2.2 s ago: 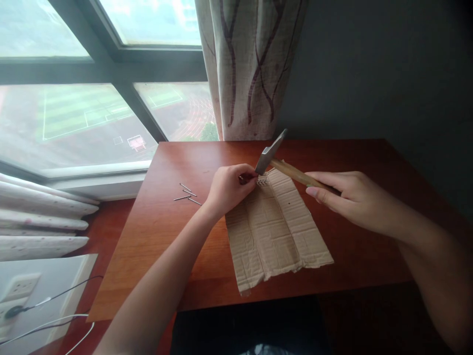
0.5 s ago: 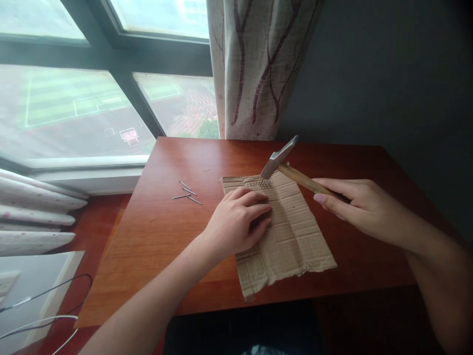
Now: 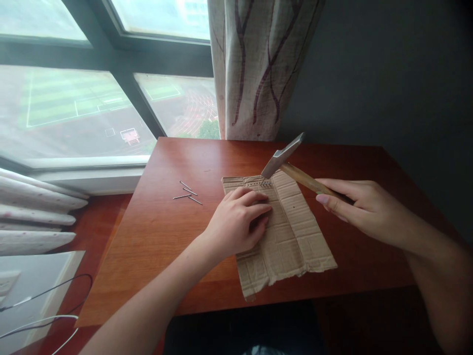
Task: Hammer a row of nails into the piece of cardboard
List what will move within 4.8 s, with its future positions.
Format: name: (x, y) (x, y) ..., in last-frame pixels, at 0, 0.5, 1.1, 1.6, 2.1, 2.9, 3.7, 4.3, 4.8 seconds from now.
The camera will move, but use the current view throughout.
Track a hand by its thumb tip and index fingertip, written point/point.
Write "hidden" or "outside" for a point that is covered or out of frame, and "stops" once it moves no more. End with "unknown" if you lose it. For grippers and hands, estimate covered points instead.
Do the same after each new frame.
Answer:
wooden-handled hammer: (302, 177) (296, 180) (296, 181) (297, 182) (294, 187) (306, 184) (321, 218) (319, 220) (315, 218)
steel nail: (196, 200) (196, 200) (196, 200) (196, 200) (196, 200) (196, 200) (196, 200) (201, 202) (223, 202)
left hand: (266, 217)/(274, 212) (266, 217)/(274, 212) (266, 217)/(273, 212) (266, 217)/(274, 213) (265, 217)/(274, 212) (266, 217)/(273, 213) (182, 201)/(181, 203) (191, 204)/(190, 208) (212, 206)/(209, 205)
right hand: (313, 197)/(299, 188) (310, 197)/(294, 189) (308, 199)/(292, 190) (308, 199)/(293, 190) (307, 205)/(291, 196) (315, 202)/(303, 194) (338, 240)/(320, 227) (335, 242)/(317, 229) (331, 238)/(313, 224)

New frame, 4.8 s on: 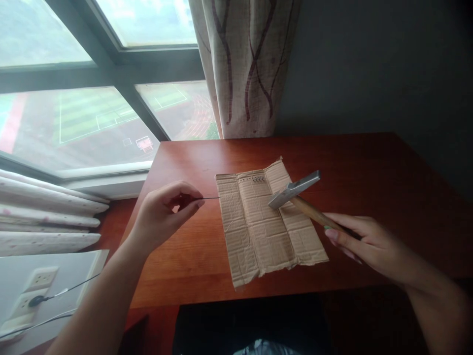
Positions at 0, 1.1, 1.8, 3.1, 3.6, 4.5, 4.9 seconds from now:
wooden-handled hammer: (310, 211) (308, 214) (307, 214) (308, 214) (307, 213) (293, 167) (288, 167)
steel nail: (209, 198) (246, 173) (247, 174) (250, 175) stops
left hand: (203, 203)/(200, 202) (250, 172)/(250, 174) (250, 172)/(250, 175) (250, 175)/(251, 176) stops
right hand: (324, 231)/(308, 218) (324, 233)/(307, 219) (324, 233)/(307, 220) (325, 234)/(307, 220) (323, 232)/(307, 220) (306, 187)/(296, 182) (300, 186)/(292, 184)

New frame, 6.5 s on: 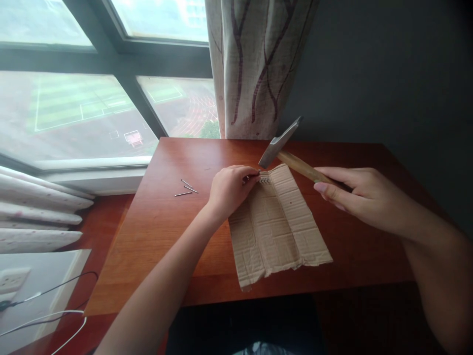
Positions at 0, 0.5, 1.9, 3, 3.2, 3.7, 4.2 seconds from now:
wooden-handled hammer: (299, 166) (306, 170) (291, 169) (292, 173) (287, 175) (292, 175) (286, 180)
left hand: (256, 178)/(258, 177) (264, 216)/(264, 208) stops
right hand: (313, 184)/(301, 184) (320, 189)/(316, 195) (307, 185)/(296, 183) (304, 190)/(290, 184) (301, 192)/(288, 187) (302, 193)/(289, 188) (299, 196)/(285, 190)

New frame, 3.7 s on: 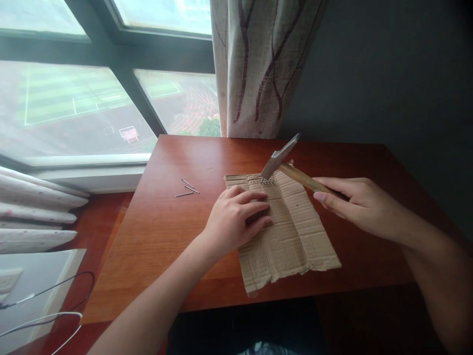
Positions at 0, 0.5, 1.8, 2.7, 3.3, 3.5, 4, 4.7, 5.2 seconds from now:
wooden-handled hammer: (299, 177) (293, 182) (318, 192) (318, 222) stops
steel nail: (185, 194) (185, 194) (185, 194) (184, 195) (188, 197) (196, 193) (253, 174) (257, 177) (258, 178)
left hand: (271, 218)/(269, 210) (271, 218)/(269, 210) (243, 191)/(247, 193) (182, 197)/(184, 197) (189, 202)/(188, 202) (199, 194)/(193, 192) (254, 180)/(252, 179) (255, 180)/(257, 179) (255, 180)/(257, 180)
right hand: (310, 195)/(296, 190) (308, 198)/(291, 191) (333, 214)/(318, 203) (336, 242)/(316, 229) stops

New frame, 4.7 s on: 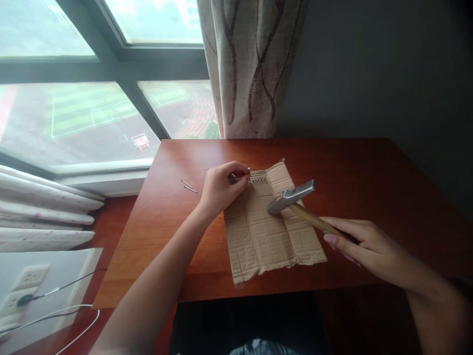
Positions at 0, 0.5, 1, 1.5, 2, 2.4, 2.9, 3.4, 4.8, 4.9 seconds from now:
wooden-handled hammer: (308, 216) (308, 216) (307, 214) (292, 168) (286, 165) (283, 169) (299, 164) (291, 167) (287, 166) (282, 170)
left hand: (246, 177)/(248, 177) (246, 178)/(249, 178) (247, 181)/(250, 180) (248, 179)/(251, 179) (248, 179)/(252, 179) (248, 179)/(251, 179) (246, 178)/(246, 175) (264, 216)/(262, 209) stops
right hand: (323, 237)/(306, 222) (324, 237)/(306, 222) (323, 233)/(306, 222) (306, 188)/(295, 184) (300, 185)/(286, 181) (300, 185)/(285, 180) (314, 184)/(301, 182) (307, 187)/(293, 181) (300, 184)/(286, 178) (299, 188)/(284, 182)

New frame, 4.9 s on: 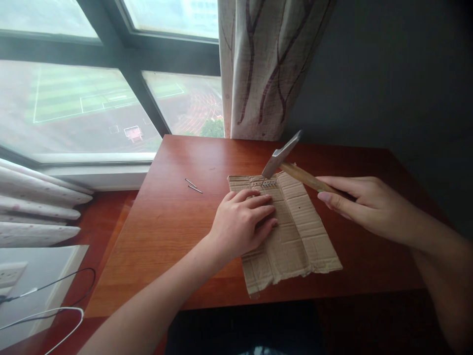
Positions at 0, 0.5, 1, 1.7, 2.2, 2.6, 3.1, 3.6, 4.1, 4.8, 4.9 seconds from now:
wooden-handled hammer: (302, 176) (310, 170) (301, 176) (302, 172) (299, 178) (299, 178) (294, 184) (297, 181) (307, 181) (328, 218) (330, 221)
left hand: (276, 220)/(276, 212) (276, 220)/(276, 213) (276, 219)/(275, 212) (275, 220)/(275, 212) (275, 219)/(276, 212) (276, 220)/(275, 212) (275, 219)/(275, 211) (276, 219)/(276, 212) (275, 219)/(276, 212) (230, 182)/(233, 178) (207, 180)/(207, 179)
right hand: (320, 195)/(301, 188) (323, 191)/(305, 183) (320, 193)/(300, 186) (318, 191)/(298, 180) (314, 198)/(296, 187) (312, 195)/(293, 187) (311, 199)/(293, 191) (310, 197)/(293, 187) (320, 199)/(302, 190) (345, 242)/(326, 227) (346, 245)/(326, 230)

